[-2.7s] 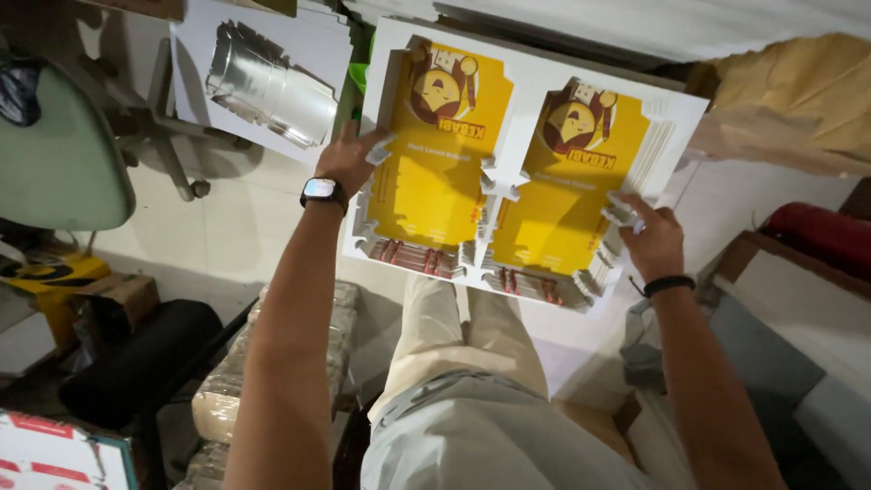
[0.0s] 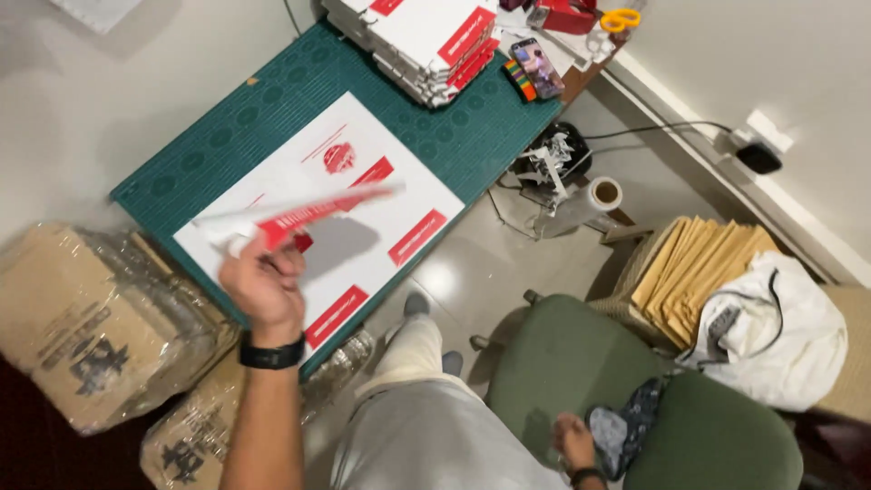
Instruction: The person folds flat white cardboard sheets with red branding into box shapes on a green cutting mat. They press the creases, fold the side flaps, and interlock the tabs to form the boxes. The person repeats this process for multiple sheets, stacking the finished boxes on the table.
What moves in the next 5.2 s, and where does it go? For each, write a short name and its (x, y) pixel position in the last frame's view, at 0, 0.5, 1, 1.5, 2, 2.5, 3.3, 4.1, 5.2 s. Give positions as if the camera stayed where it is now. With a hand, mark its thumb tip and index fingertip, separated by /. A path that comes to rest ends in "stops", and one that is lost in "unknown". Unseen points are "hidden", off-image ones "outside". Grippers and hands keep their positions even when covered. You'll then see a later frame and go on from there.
white and red die-cut box blank: (299, 215) outside outside (414, 0) stops
left hand: (268, 233)/(283, 253) (340, 26)/(311, 4) (441, 56)/(449, 75) (439, 133)/(442, 162) (430, 258)/(427, 267) (421, 264)/(431, 259) (417, 249)/(427, 257) (426, 262)/(437, 264) (455, 234)/(433, 181)
right hand: (563, 415)/(556, 416) (567, 345)/(559, 345) (573, 289)/(572, 291) (587, 228)/(588, 233) (462, 196)/(459, 187) (440, 201)/(450, 192) (429, 254)/(369, 226) (429, 254)/(368, 226) (471, 228)/(472, 254)

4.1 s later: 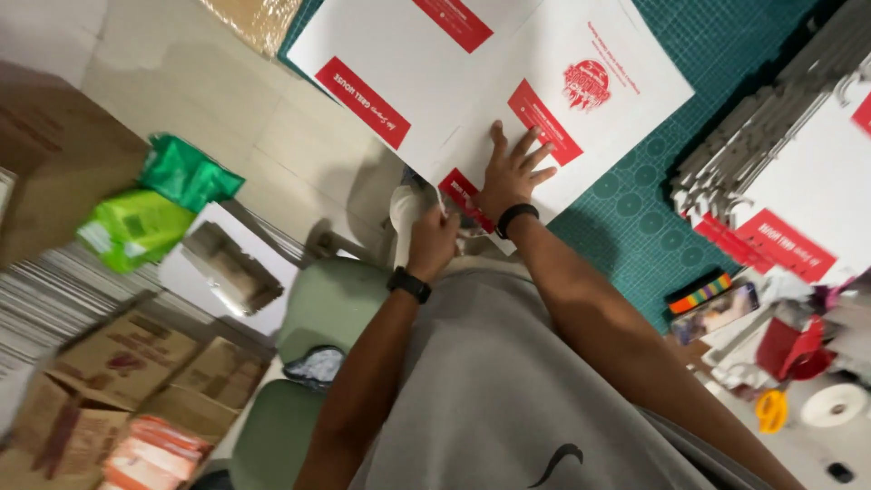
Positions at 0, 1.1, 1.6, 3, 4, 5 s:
large white cardboard sheet with red branding: (497, 75) (506, 73) (510, 76) (519, 50) (518, 50) (536, 41)
left hand: (457, 213)/(458, 224) (496, 240)/(564, 204) (498, 241)/(558, 201) (566, 204)/(559, 182) (607, 108)/(625, 45) (574, 161)/(607, 89)
right hand: (470, 207)/(499, 124) (507, 244)/(477, 250) (507, 244)/(482, 250) (640, 122)/(637, 134) (641, 90)/(642, 99) (649, 122)/(623, 123)

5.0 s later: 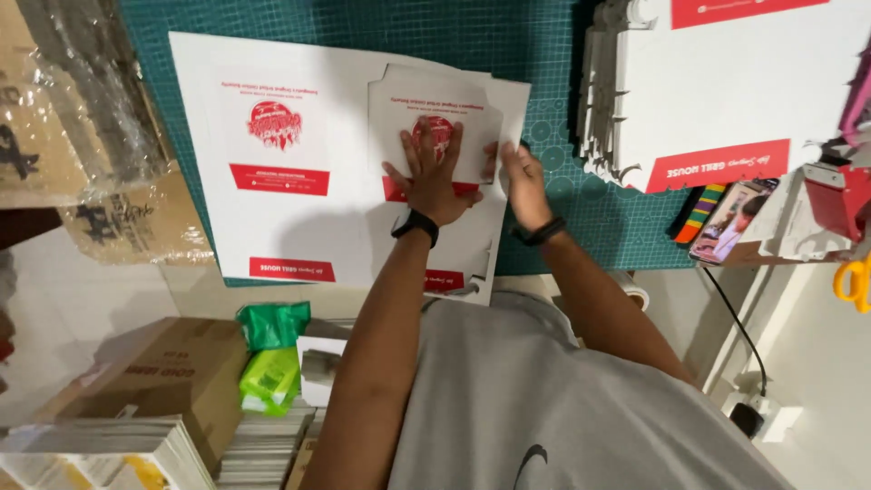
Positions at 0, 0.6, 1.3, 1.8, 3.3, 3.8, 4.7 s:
large white cardboard sheet with red branding: (351, 180) (349, 180) (352, 176) (318, 222) (364, 186) (365, 184) (345, 203)
left hand: (479, 197)/(457, 125) (475, 193)/(458, 127) (370, 90)/(353, 75) (314, 195)/(299, 195) (362, 285)/(362, 291) (397, 280)/(390, 282) (362, 300)/(356, 297)
right hand: (504, 140)/(486, 152) (514, 167)/(497, 172) (450, 190)/(451, 182) (368, 196)/(379, 213) (363, 271)/(390, 277) (373, 290)/(407, 285) (385, 281)/(401, 273)

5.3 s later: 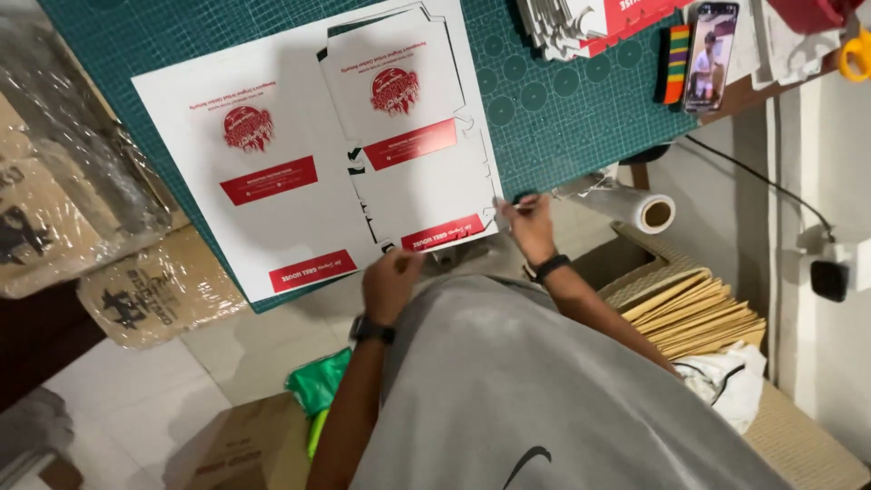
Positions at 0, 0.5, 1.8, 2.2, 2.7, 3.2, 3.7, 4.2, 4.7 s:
large white cardboard sheet with red branding: (333, 163) (340, 162) (346, 156) (344, 156) (344, 147) (356, 149) (368, 164) (373, 150) (368, 150)
white and red die-cut box blank: (411, 147) (414, 147) hidden outside outside stops
white and red die-cut box blank: hidden hidden (284, 180) (284, 180) (284, 180) (297, 179) (309, 197) (314, 188) (304, 190)
left hand: (421, 254)/(414, 261) (483, 245)/(484, 208) (489, 224)/(456, 180) (343, 294)/(344, 294) (304, 283)/(282, 292) (307, 290)/(287, 298) (354, 277)/(361, 282) (368, 265)/(383, 275) (382, 285)/(383, 286)
right hand: (505, 200)/(524, 200) (503, 223)/(524, 217) unknown

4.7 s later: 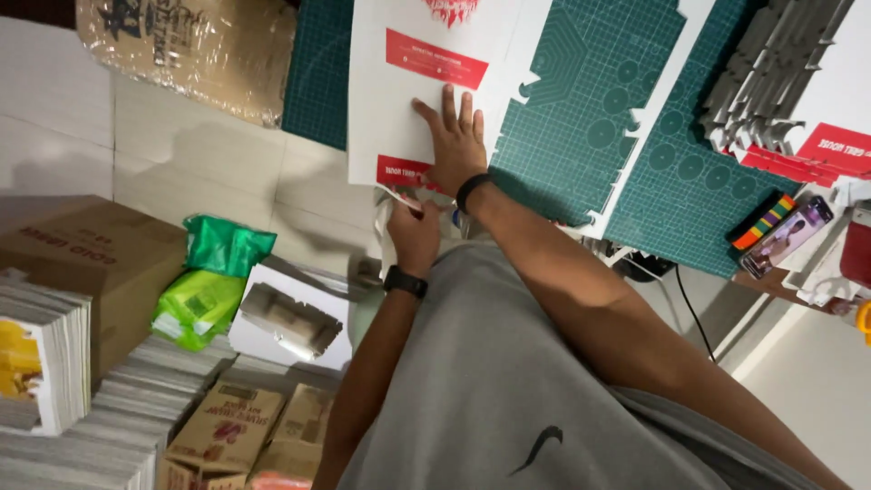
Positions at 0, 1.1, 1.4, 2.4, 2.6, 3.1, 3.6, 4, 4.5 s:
large white cardboard sheet with red branding: (504, 82) (506, 101) (502, 107) (507, 99) (514, 97) (514, 101) (508, 98) (500, 102) (501, 95)
white and red die-cut box blank: (435, 61) (438, 74) (434, 77) (438, 75) (440, 71) (439, 75) (438, 70) (445, 70) (449, 72)
left hand: (423, 203)/(420, 204) (361, 141)/(346, 141) (352, 139)/(341, 143) (376, 183)/(367, 182) (372, 181)/(362, 182) (363, 156)/(354, 185) (350, 156)/(331, 145) (466, 193)/(512, 117) (466, 199)/(512, 114)
right hand: (433, 176)/(419, 103) (354, 146)/(364, 161) (360, 147)/(365, 155) (352, 160)/(378, 165) (357, 162)/(386, 166) (371, 166)/(386, 169) (442, 152)/(434, 164) (492, 198)/(454, 214) (485, 195)/(461, 214)

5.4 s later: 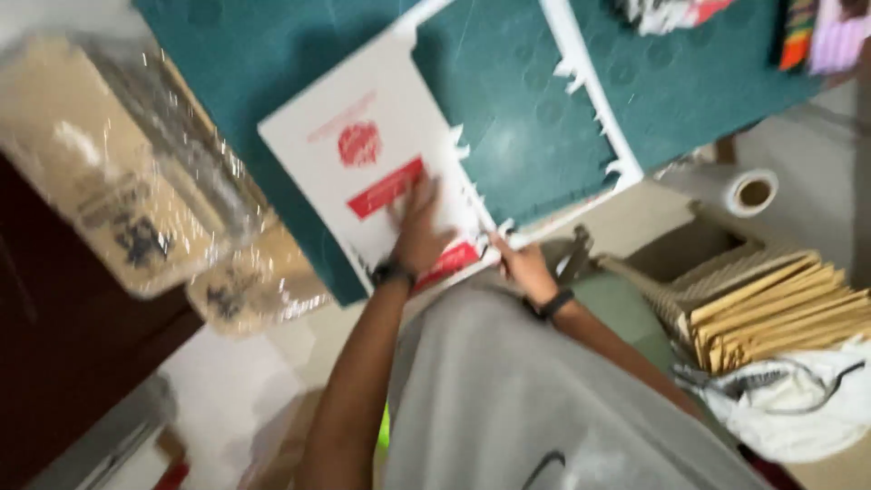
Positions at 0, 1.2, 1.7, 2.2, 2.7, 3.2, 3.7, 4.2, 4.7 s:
large white cardboard sheet with red branding: (446, 152) (458, 160) (451, 163) (428, 165) (446, 163) (430, 156) (440, 149) (469, 154) (454, 120)
white and red die-cut box blank: (388, 189) (376, 209) (364, 202) (363, 201) (356, 205) (357, 198) (377, 204) (411, 203) (414, 197)
left hand: (451, 227)/(432, 174) (338, 196)/(337, 203) (347, 202)/(343, 218) (326, 188)/(322, 206) (307, 187)/(338, 198) (277, 219)/(297, 241) (361, 189)/(335, 171) (479, 192)/(412, 132) (482, 186)/(421, 126)
right hand: (494, 234)/(495, 253) (344, 196)/(368, 209) (351, 200)/(366, 210) (350, 191)/(364, 204) (368, 227)/(386, 235) (374, 227)/(384, 232) (433, 115)/(448, 102) (438, 124)/(447, 118) (453, 109)/(457, 142)

